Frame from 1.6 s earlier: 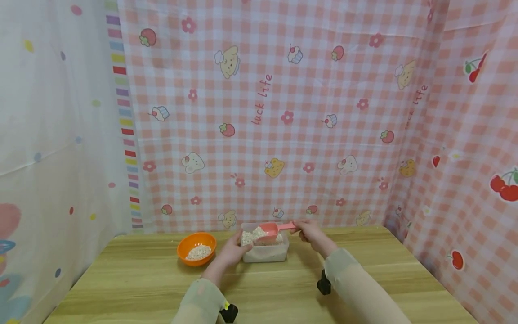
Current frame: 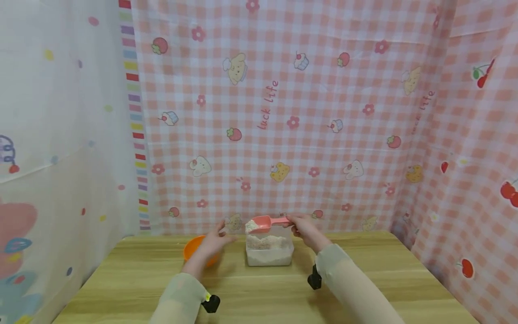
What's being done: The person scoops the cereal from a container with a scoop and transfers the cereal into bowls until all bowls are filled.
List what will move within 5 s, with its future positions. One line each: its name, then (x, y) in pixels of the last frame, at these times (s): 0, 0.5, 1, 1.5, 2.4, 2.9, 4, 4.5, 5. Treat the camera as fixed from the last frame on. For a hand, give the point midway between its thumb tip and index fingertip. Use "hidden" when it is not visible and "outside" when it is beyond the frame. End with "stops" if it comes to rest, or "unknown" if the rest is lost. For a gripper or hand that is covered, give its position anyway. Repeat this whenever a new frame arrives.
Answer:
pink plastic scoop: (266, 223) (252, 223) (240, 224) (232, 226) (217, 232) (214, 234) (217, 232) (223, 227) (246, 217)
left hand: (230, 225) (211, 223) (198, 227) (202, 239) (201, 244) (201, 244) (201, 244) (205, 232) (226, 225)
right hand: (283, 213) (269, 214) (257, 215) (250, 215) (235, 220) (232, 220) (227, 217) (234, 212) (260, 204)

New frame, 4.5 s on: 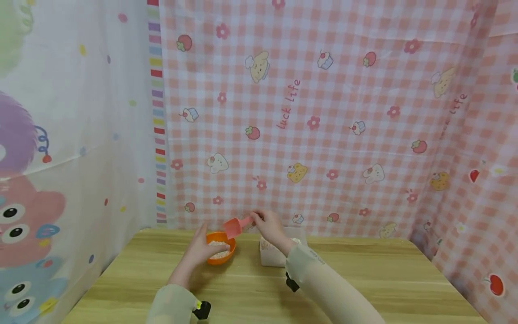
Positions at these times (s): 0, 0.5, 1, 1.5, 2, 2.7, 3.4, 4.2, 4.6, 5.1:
pink plastic scoop: (238, 225) (262, 216) (284, 217) (296, 225) (291, 234) (282, 233) (285, 240) (283, 241) (285, 238) (291, 231)
left hand: (220, 229) (241, 223) (264, 229) (267, 233) stops
right hand: (250, 210) (275, 204) (298, 205) (312, 211) (307, 221) (293, 221) (296, 227) (297, 230) (303, 226) (307, 225)

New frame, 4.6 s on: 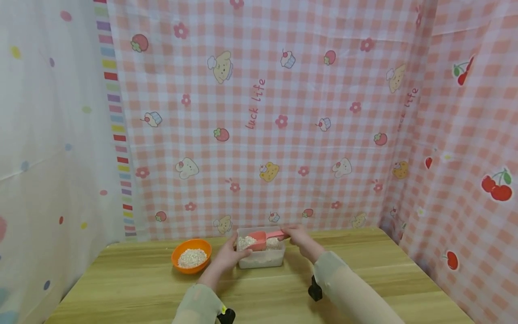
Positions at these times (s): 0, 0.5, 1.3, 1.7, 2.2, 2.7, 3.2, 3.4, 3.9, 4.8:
pink plastic scoop: (262, 238) (267, 231) (265, 225) (259, 222) (248, 221) (234, 223) (227, 226) (224, 228) (217, 233) (202, 243)
left hand: (243, 237) (243, 236) (239, 231) (232, 227) (216, 223) (197, 228) (189, 241) (190, 244) stops
right hand: (279, 225) (283, 223) (281, 218) (276, 214) (265, 215) (252, 215) (244, 218) (242, 218) (235, 223) (219, 228)

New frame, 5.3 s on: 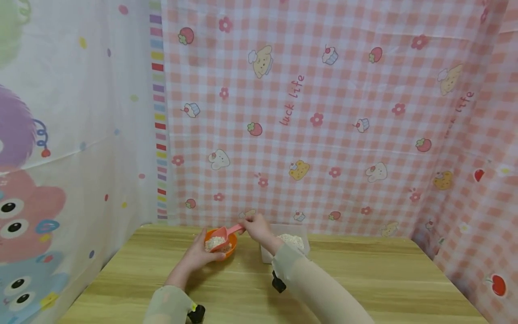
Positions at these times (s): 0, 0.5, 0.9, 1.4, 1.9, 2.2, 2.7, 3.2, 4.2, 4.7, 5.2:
pink plastic scoop: (225, 235) (237, 230) (238, 228) (245, 223) (268, 215) (280, 215) (294, 220) (302, 225) (299, 235) (298, 239) (288, 240)
left hand: (217, 236) (217, 237) (217, 237) (219, 234) (236, 218) (251, 217) (263, 222) (268, 229) stops
right hand: (239, 220) (250, 213) (247, 213) (257, 206) (281, 200) (294, 200) (308, 203) (313, 208) (307, 218) (308, 223) (299, 226)

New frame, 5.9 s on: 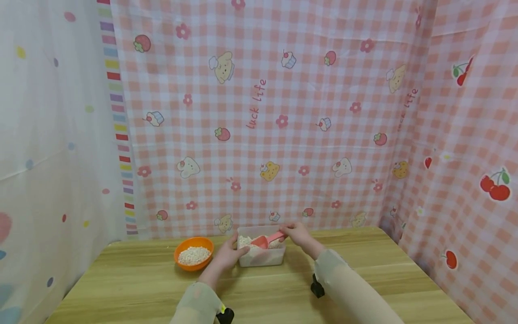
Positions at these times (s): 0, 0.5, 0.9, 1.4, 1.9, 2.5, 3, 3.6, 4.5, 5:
pink plastic scoop: (265, 240) (268, 234) (271, 229) (270, 227) (269, 225) (266, 222) (260, 220) (246, 220) (227, 224) (219, 228)
left hand: (243, 235) (242, 235) (242, 234) (241, 236) (240, 233) (233, 228) (225, 224) (207, 225) (194, 243) (193, 244)
right hand: (278, 225) (284, 223) (286, 220) (285, 218) (285, 216) (282, 212) (275, 212) (262, 212) (244, 214) (237, 216)

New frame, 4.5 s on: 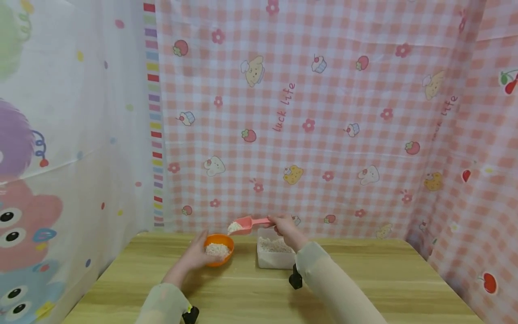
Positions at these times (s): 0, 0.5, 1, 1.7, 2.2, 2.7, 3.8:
pink plastic scoop: (248, 223) (240, 226) (232, 229) (225, 234) (233, 231) (238, 234) (257, 223)
left hand: (216, 239) (215, 240) (215, 241) (215, 240) (215, 241) (216, 241) (229, 227)
right hand: (265, 215) (258, 217) (250, 218) (240, 220) (242, 215) (247, 221) (270, 207)

